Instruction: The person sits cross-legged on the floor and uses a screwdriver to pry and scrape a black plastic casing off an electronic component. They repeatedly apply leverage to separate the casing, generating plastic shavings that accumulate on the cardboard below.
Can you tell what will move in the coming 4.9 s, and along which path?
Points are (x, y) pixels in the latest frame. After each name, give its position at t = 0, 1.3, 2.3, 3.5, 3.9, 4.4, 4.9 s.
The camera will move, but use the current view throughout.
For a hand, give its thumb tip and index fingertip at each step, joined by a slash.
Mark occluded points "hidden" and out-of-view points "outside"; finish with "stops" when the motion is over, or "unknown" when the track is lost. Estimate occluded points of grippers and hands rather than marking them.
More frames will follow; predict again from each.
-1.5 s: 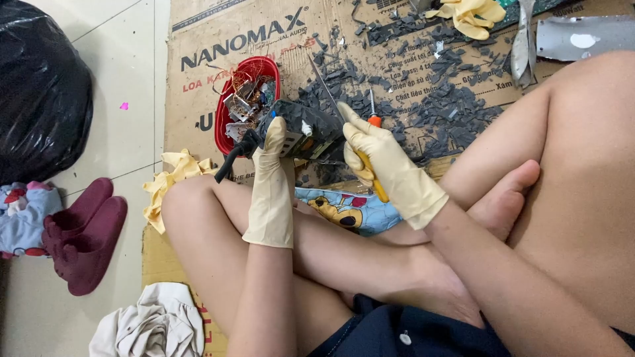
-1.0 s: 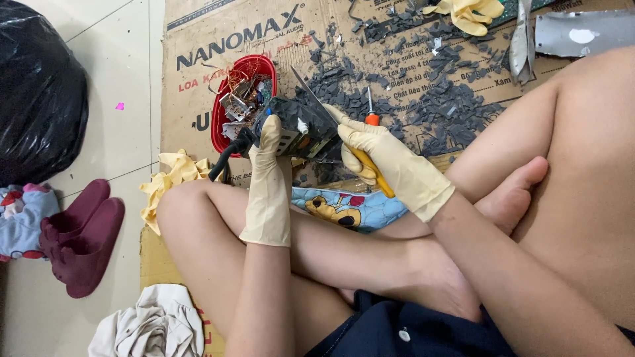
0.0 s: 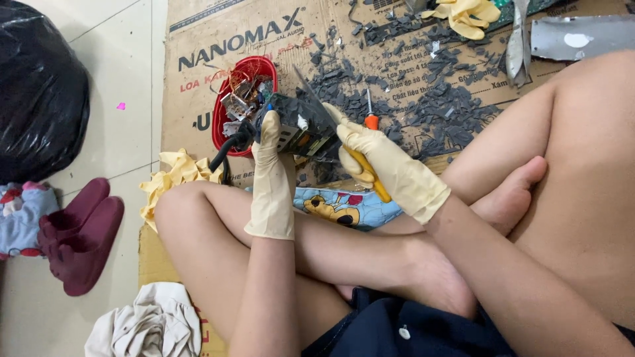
black electronic module with cables: (302, 127) (297, 138) (291, 142) (303, 139) stops
yellow-handled knife: (343, 135) (316, 147) (307, 146) (305, 134) (325, 132) (351, 160) (321, 162)
left hand: (275, 122)/(266, 111) (242, 132)/(251, 117) (239, 128)/(242, 122) (237, 129)/(269, 123) (244, 136)/(264, 123) (246, 133)/(260, 128) (254, 127)/(254, 122)
right hand: (339, 124)/(326, 119) (318, 154)/(314, 116) (312, 160)/(300, 123) (310, 151)/(306, 121) (329, 142)/(319, 113) (340, 131)/(330, 119) (320, 165)/(318, 129)

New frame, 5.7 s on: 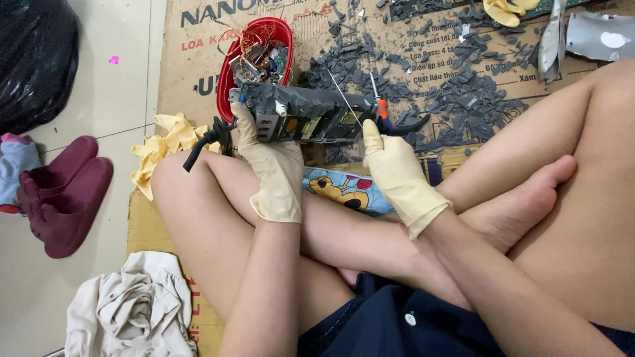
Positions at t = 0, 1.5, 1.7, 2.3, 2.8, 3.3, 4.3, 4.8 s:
black electronic module with cables: (303, 113) (321, 111) (320, 109) (321, 109) (319, 110) (321, 105) stops
yellow-handled knife: (365, 132) (389, 126) (382, 134) (380, 136) (372, 130) (373, 126) (380, 125) (378, 124)
left hand: (241, 90)/(244, 92) (271, 92)/(279, 89) (271, 82)/(272, 98) (269, 92)/(281, 97) (266, 97)/(277, 93) (267, 79)/(263, 88) (275, 80)/(287, 86) (274, 81)/(285, 89)
right hand: (368, 124)/(364, 164) (394, 107)/(386, 156) (389, 126)/(380, 174) (381, 133)/(378, 173) (368, 123)/(377, 164) (377, 120)/(401, 103) (380, 109)/(371, 113) (377, 124)/(381, 110)

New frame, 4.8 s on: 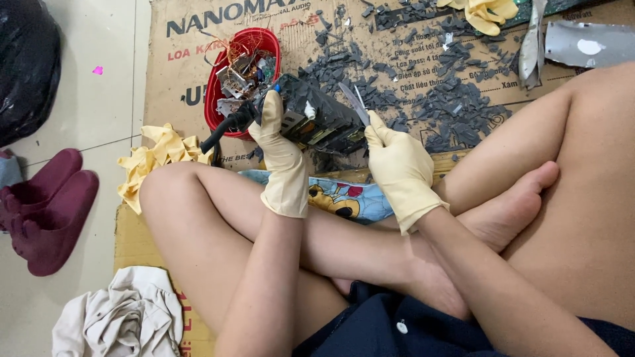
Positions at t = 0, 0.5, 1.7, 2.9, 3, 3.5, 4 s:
black electronic module with cables: (319, 116) (320, 115) (318, 131) (293, 129) stops
yellow-handled knife: (371, 132) (396, 135) (382, 128) (357, 126) (352, 129) (354, 135) (353, 136)
left hand: (268, 90)/(279, 98) (263, 90)/(275, 98) (278, 113)/(271, 114) (207, 136)/(212, 136) (213, 127)/(229, 110) (216, 125)/(228, 111) (222, 123)/(225, 104)
right hand: (370, 132)/(373, 118) (391, 120)/(388, 128) (383, 118)/(380, 133) (359, 121)/(367, 101) (356, 125)/(363, 101) (355, 133)/(356, 108) (349, 137)/(354, 113)

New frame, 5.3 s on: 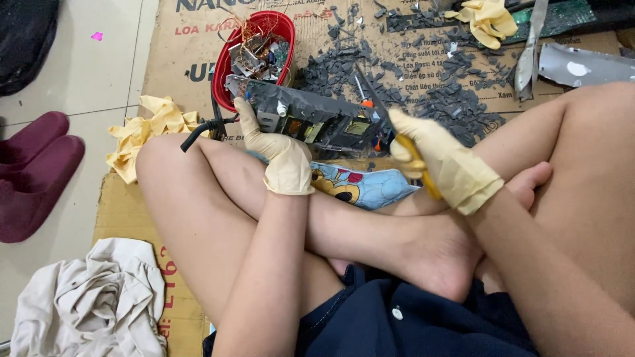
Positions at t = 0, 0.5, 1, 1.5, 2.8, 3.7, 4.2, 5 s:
yellow-handled knife: (397, 132) (387, 135) (385, 131) (386, 127) (323, 115) (308, 93) (359, 93) (333, 103)
left hand: (237, 105)/(251, 87) (232, 104)/(245, 85) (240, 101)/(249, 86) (248, 104)/(262, 96) (248, 155)/(244, 149) (229, 111)/(218, 106) (236, 106)/(231, 98) (234, 108)/(250, 95)
right hand: (390, 102)/(391, 137) (383, 116)/(382, 108) (388, 120)/(378, 126) (382, 126)/(392, 123) (329, 115)/(336, 87) (311, 99)/(314, 81) (365, 87)/(370, 73) (337, 109)/(340, 88)

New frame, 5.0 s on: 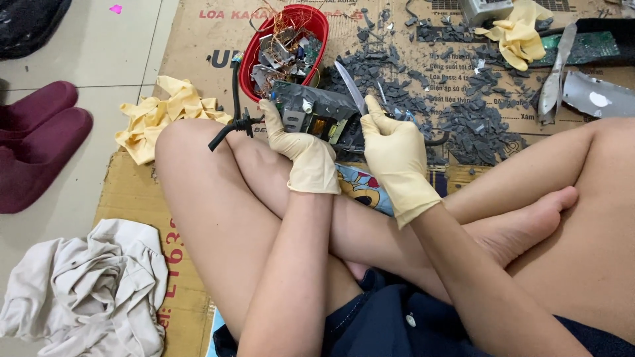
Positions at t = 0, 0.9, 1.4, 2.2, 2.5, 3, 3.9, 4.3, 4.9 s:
black electronic module with cables: (327, 116) (315, 112) (314, 110) (316, 103) (354, 90) (380, 110) (373, 111) (399, 127) (397, 127)
yellow-handled knife: (365, 115) (471, 124) (496, 101) stops
orange and blue screwdriver: (389, 113) (389, 113) (389, 113) (438, 98) (474, 93) (496, 89) (422, 129) (424, 133) (408, 134)
left hand: (262, 108)/(278, 96) (246, 103)/(255, 95) (237, 90)/(255, 91) (281, 75)/(278, 116) (317, 90)/(333, 98) (361, 106)/(367, 129) (369, 145)/(345, 110) (391, 163)/(372, 114) (387, 155)/(364, 121)
right hand: (367, 121)/(371, 100) (461, 111)/(460, 114) (398, 127)/(415, 125) (446, 100)/(427, 114) (468, 100)/(445, 112) (486, 99)/(464, 109) (402, 135)/(409, 124) (415, 139)/(416, 126) (408, 132)/(412, 135)

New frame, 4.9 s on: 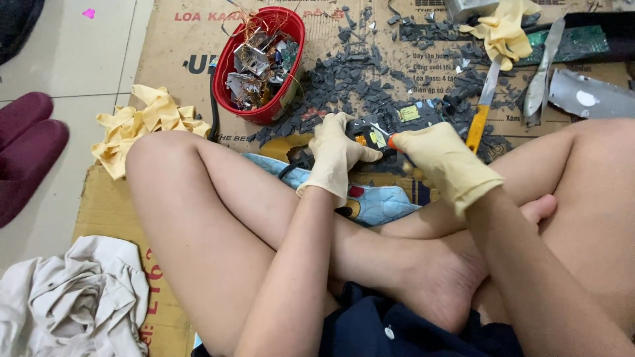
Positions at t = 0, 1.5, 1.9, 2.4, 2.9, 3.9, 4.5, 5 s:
orange and blue screwdriver: (396, 143) (402, 135) (400, 135) (406, 130) (407, 138) (410, 138) (418, 122) (415, 141)
left hand: (378, 161)/(354, 126) (378, 164)/(357, 127) (381, 160)/(357, 126) (379, 163)/(355, 128) (374, 122)/(358, 127) (368, 125)/(362, 130) (384, 136)/(326, 88) (389, 160)/(359, 124)
right hand: (398, 138)/(402, 140) (404, 129)/(414, 142) (399, 134)/(402, 143) (402, 135)/(405, 125) (405, 144)/(405, 129) (409, 145)/(410, 131) (409, 132)/(419, 110) (418, 145)/(408, 130)

